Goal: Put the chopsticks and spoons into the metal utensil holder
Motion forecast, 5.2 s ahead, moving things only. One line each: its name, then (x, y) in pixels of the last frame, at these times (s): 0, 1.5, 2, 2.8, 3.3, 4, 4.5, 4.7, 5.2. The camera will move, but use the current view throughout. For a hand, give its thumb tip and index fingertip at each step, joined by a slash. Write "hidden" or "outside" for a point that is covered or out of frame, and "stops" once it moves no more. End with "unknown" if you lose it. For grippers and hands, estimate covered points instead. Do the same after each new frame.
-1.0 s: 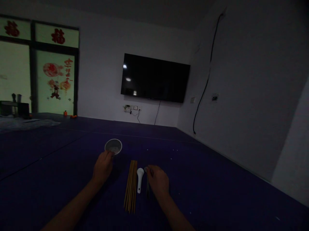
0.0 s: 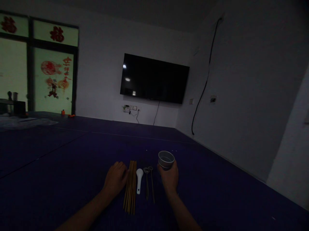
left hand: (128, 169)/(127, 174) (126, 177)/(125, 182) (127, 179)/(125, 184) (129, 179)/(124, 186) (127, 179)/(124, 185) stops

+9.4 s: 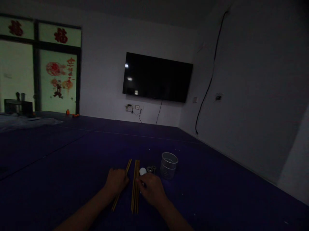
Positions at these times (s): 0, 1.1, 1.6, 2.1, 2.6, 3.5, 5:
bunch of wooden chopsticks: (122, 185) (150, 166) (194, 155) (180, 156) stops
left hand: (126, 177)/(124, 180) (139, 177)/(139, 175) (136, 174)/(135, 177) (135, 176)/(135, 179) (135, 176)/(135, 179) (135, 177)/(136, 179) (134, 180)/(134, 182)
right hand: (138, 180)/(137, 185) (151, 166)/(146, 168) (188, 154)/(183, 158) (177, 157)/(175, 162) (179, 154)/(177, 161) (184, 154)/(193, 153) (138, 182)/(139, 186)

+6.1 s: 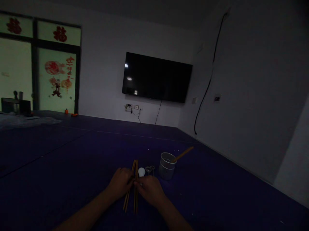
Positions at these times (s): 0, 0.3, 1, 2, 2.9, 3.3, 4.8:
bunch of wooden chopsticks: (130, 186) (128, 185) (126, 187) (122, 186) (120, 187) (119, 187) (135, 169)
left hand: (132, 180)/(132, 182) (130, 179)/(131, 182) (130, 176)/(128, 178) (126, 177)/(124, 178) (123, 176)/(121, 179) (123, 176)/(121, 179) (134, 175)/(136, 175)

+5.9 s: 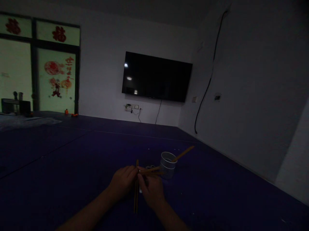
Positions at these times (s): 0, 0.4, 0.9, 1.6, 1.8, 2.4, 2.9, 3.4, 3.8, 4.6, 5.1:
bunch of wooden chopsticks: (142, 172) (145, 171) (148, 171) (154, 166) (155, 166) (194, 156) (183, 156) (179, 154) stops
left hand: (136, 176)/(138, 173) (136, 174)/(140, 171) (133, 174)/(139, 171) (132, 176)/(142, 167) (133, 175)/(142, 164) (129, 176)/(141, 168) (128, 179)/(141, 171) (129, 179)/(140, 175) (128, 180)/(140, 175) (130, 181)/(140, 179) (135, 182)/(138, 184)
right hand: (139, 175)/(134, 173) (142, 174)/(136, 172) (147, 169)/(139, 171) (153, 164)/(148, 166) (150, 165)/(145, 171) (190, 154)/(183, 158) (177, 157)/(176, 162) (179, 155)/(181, 158) (181, 158)/(177, 162) (187, 157)/(185, 158) (143, 171)/(144, 178)

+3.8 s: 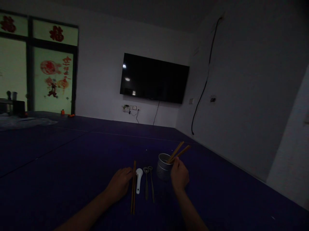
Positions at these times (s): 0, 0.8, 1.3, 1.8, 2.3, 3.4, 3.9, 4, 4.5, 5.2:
bunch of wooden chopsticks: (134, 187) (134, 187) (134, 187) (134, 188) (132, 188) (124, 186) (123, 187) stops
left hand: (125, 181)/(137, 176) (127, 182)/(137, 179) (132, 183)/(135, 185) (131, 184)/(138, 183) (130, 185)/(137, 183) (129, 179)/(125, 183) (126, 177)/(123, 183) stops
right hand: (177, 159)/(174, 162) (183, 158)/(181, 159) (141, 172)/(141, 179) (141, 172)/(141, 180) (140, 172)/(140, 179) (140, 173)/(140, 182) stops

